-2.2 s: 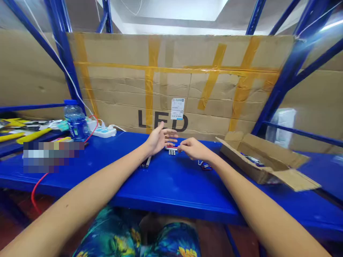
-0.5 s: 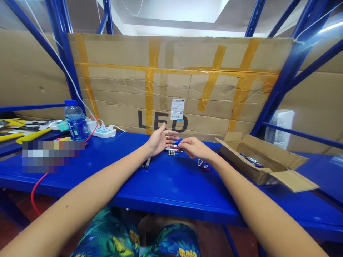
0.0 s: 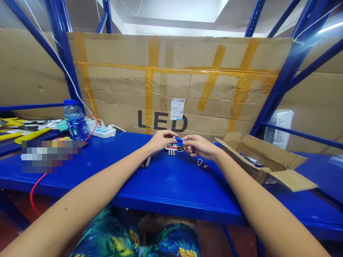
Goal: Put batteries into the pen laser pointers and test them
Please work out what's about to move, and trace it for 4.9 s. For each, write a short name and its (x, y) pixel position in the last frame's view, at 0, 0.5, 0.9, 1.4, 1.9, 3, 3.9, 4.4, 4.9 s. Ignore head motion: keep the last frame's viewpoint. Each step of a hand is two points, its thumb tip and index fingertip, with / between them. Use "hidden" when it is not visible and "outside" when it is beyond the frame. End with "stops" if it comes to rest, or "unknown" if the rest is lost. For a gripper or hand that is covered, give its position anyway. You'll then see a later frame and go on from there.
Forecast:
blue pen laser pointer: (179, 140) (177, 139) (174, 138) (174, 139) (172, 142) stops
silver pen laser pointer: (148, 162) (148, 162) (148, 162) (148, 162) (148, 162) (148, 162) (148, 162) (149, 161) (163, 162)
small metal end cap: hidden hidden hidden hidden hidden hidden hidden (150, 156) (157, 157)
left hand: (177, 141)/(179, 137) (172, 140)/(172, 137) (170, 138)/(170, 137) (169, 139)/(170, 139) (168, 141)/(169, 142) (168, 143)/(169, 144) (150, 152)/(151, 154) (151, 152)/(151, 154) (157, 157)/(155, 155)
right hand: (181, 143)/(182, 143) (184, 141)/(184, 137) (184, 140)/(183, 139) (183, 141)/(181, 142) (183, 143)/(182, 144) (182, 144)/(180, 146) (161, 158)/(153, 158) (153, 162)/(150, 162) (165, 171)/(167, 169)

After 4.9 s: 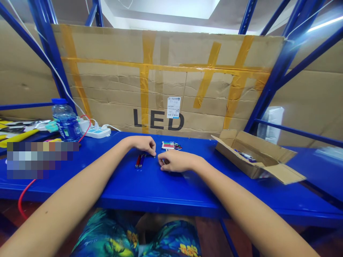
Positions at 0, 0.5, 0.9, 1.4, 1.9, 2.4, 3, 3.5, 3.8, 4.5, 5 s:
silver pen laser pointer: (161, 161) (185, 145) (184, 146) (181, 147) (181, 147) (179, 147) (178, 148) (178, 147) (179, 146) (180, 149) (178, 150)
small metal end cap: (155, 156) (174, 165) stops
button cell battery: hidden (168, 152) (168, 152) (168, 152) (166, 154) (166, 149) (177, 146) (178, 145) hidden hidden hidden
left hand: (155, 156)/(152, 155) (175, 158)/(169, 156) (167, 149)/(167, 152) (166, 152)/(167, 154) (162, 151)/(163, 154) (164, 149)/(164, 149) (175, 146)/(178, 147) (175, 146)/(179, 145) (175, 147)/(180, 147) (163, 153)/(166, 155) (165, 151)/(165, 151)
right hand: (163, 170)/(165, 168) (187, 151)/(185, 149) (184, 150)/(186, 151) (182, 151)/(184, 152) (182, 151)/(182, 152) (179, 152)/(177, 152) (178, 152)/(176, 152) (178, 151)/(177, 152) (178, 150)/(176, 150) (181, 154)/(175, 153) (180, 155)/(176, 155)

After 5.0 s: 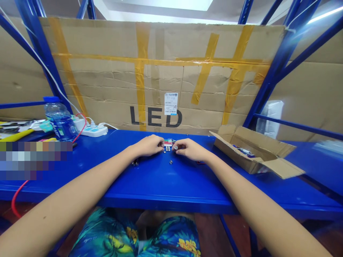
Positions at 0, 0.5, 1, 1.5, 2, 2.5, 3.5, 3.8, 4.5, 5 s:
silver pen laser pointer: (176, 147) (176, 145) (176, 147) (176, 145) (172, 142) (170, 139) (171, 142) (173, 142) (177, 144) (176, 144)
small metal end cap: (171, 161) (171, 161) (171, 161) (171, 161) (171, 161) (171, 161) (174, 145) (175, 144) hidden hidden
button cell battery: (163, 148) (174, 144) hidden hidden hidden hidden hidden hidden hidden hidden
button cell battery: (165, 151) (165, 151) (166, 150) (174, 143) hidden hidden hidden hidden hidden hidden
left hand: (163, 148)/(162, 148) (173, 145)/(176, 146) (164, 151)/(163, 152) (172, 143)/(173, 143) (173, 145)/(174, 142) (174, 141)/(173, 140) (169, 143)/(170, 142) (171, 144)/(172, 143) stops
right hand: (177, 152)/(174, 152) (176, 150)/(175, 150) (178, 152)/(173, 152) (177, 151)/(174, 151) (173, 147)/(172, 151) (170, 148)/(171, 147) (175, 147)/(177, 148) (174, 145)/(176, 144) stops

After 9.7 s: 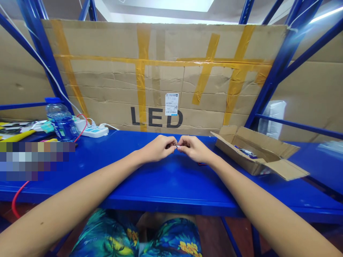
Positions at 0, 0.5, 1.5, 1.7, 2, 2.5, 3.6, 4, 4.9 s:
silver pen laser pointer: (177, 146) (179, 145) (169, 134) (172, 136) (172, 138) (167, 139) (170, 146) (170, 148) (171, 140)
silver carabiner clip: hidden hidden hidden (188, 154) (184, 154) (181, 143) (179, 145) (178, 146) (183, 142)
left hand: (175, 147)/(175, 150) (177, 146)/(175, 147) (166, 130)/(163, 132) (168, 133)/(166, 134) (170, 136)/(168, 137) (172, 136)/(172, 136) (174, 148)/(175, 149) (175, 150)/(175, 149) (169, 141)/(170, 140)
right hand: (177, 148)/(180, 149) (177, 146)/(179, 147) (189, 155)/(194, 154) (188, 156)/(192, 156) (186, 153)/(187, 154) (181, 146)/(179, 145) (177, 147)/(181, 150) (179, 147)/(180, 153) (182, 142)/(184, 147)

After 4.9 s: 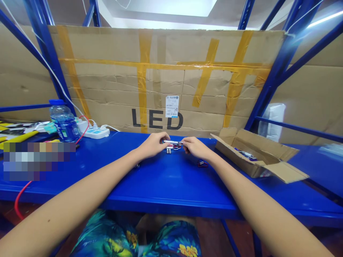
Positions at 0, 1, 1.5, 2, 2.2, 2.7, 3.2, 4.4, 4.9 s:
silver pen laser pointer: (171, 142) (178, 143) (178, 141) (177, 144) (177, 144) (177, 144) (178, 143) (179, 141) (180, 139)
left hand: (169, 143)/(170, 142) (161, 122)/(169, 133) (152, 121)/(166, 129) (154, 120)/(168, 131) (154, 120)/(168, 131) (155, 121)/(168, 132) stops

